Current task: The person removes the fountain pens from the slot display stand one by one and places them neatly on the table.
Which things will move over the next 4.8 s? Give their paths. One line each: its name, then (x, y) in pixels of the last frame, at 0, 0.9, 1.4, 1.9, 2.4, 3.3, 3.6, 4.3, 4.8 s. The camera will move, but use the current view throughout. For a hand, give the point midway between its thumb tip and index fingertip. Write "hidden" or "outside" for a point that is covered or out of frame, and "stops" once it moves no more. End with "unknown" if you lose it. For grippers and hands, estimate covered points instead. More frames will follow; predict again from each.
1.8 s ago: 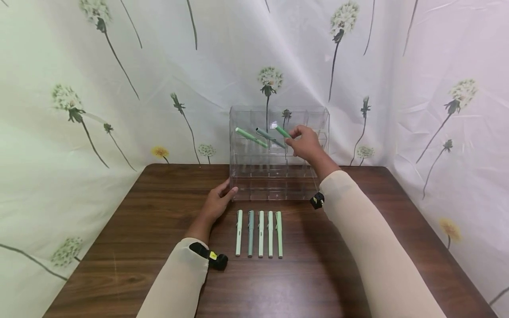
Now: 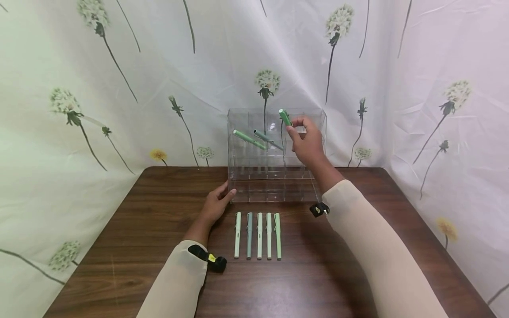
bright green fountain pen: (287, 121) (285, 163) (288, 178) (292, 190) (297, 199) (297, 219) (295, 224) (290, 231) (289, 233)
right hand: (278, 126) (272, 148) (273, 162) (277, 174) (283, 183) (282, 205) (281, 210) (275, 218) (273, 220)

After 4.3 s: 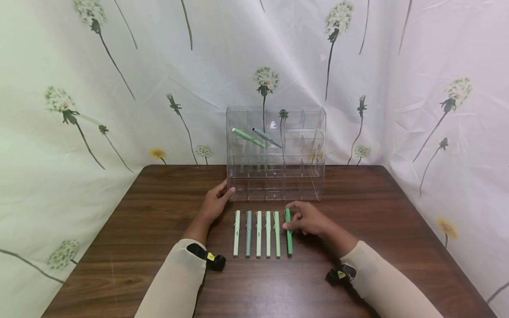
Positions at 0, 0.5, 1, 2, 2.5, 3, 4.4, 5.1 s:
right hand: (274, 217) (272, 219) (271, 219) (271, 219) (272, 218) (274, 214) (273, 175) (265, 153)

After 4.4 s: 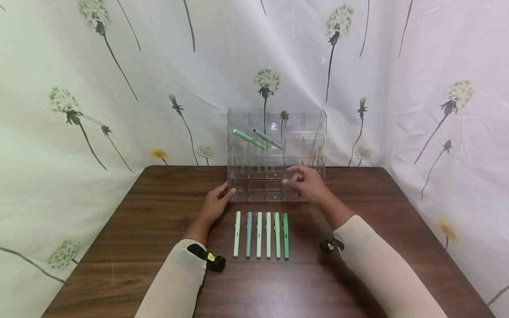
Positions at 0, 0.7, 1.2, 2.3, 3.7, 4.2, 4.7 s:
gray-blue fountain pen: (267, 139) (267, 139) (267, 139) (266, 137) (267, 128) (271, 122) (271, 122)
right hand: (274, 176) (266, 154) (262, 143) (254, 137) (257, 129) (261, 123) (260, 124)

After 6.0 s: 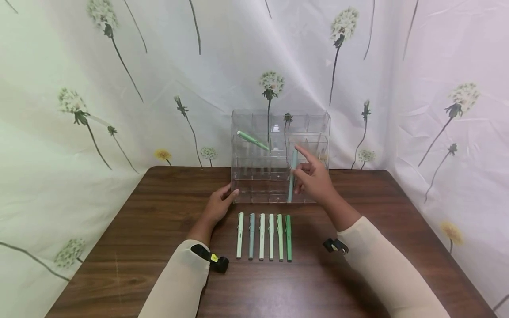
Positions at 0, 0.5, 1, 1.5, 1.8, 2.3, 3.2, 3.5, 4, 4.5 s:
gray-blue fountain pen: (293, 175) (296, 194) (306, 209) (307, 221) (308, 222) (305, 226) (300, 234) (300, 237) stops
right hand: (283, 156) (287, 175) (294, 191) (295, 205) (296, 206) (292, 209) (287, 219) (288, 222) stops

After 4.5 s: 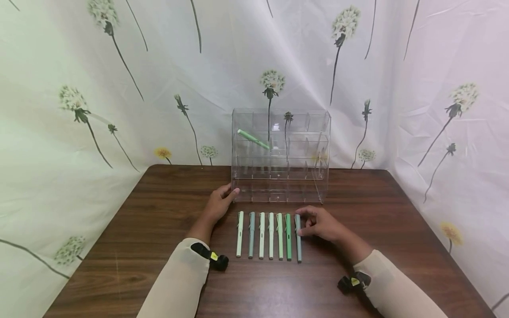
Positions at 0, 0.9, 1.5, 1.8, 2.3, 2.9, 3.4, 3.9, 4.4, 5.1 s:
right hand: (286, 223) (285, 222) (285, 223) (285, 222) (287, 219) (292, 207) (287, 195) (280, 184) (274, 174) (260, 156)

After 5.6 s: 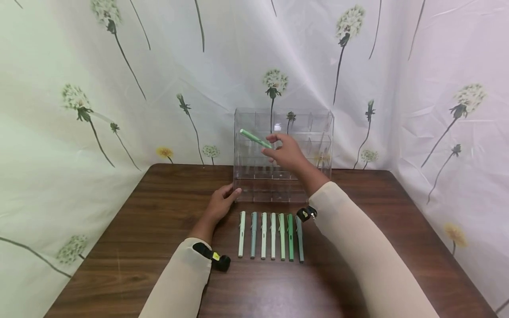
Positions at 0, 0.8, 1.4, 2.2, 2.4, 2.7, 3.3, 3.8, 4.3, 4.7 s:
light green fountain pen: (255, 139) (255, 139) (254, 138) (253, 138) (254, 135) (255, 130) (263, 116) (266, 120) (270, 140) (272, 159)
right hand: (253, 144) (246, 137) (242, 140) (242, 139) (242, 137) (244, 133) (251, 118) (254, 119) (260, 125) (262, 140)

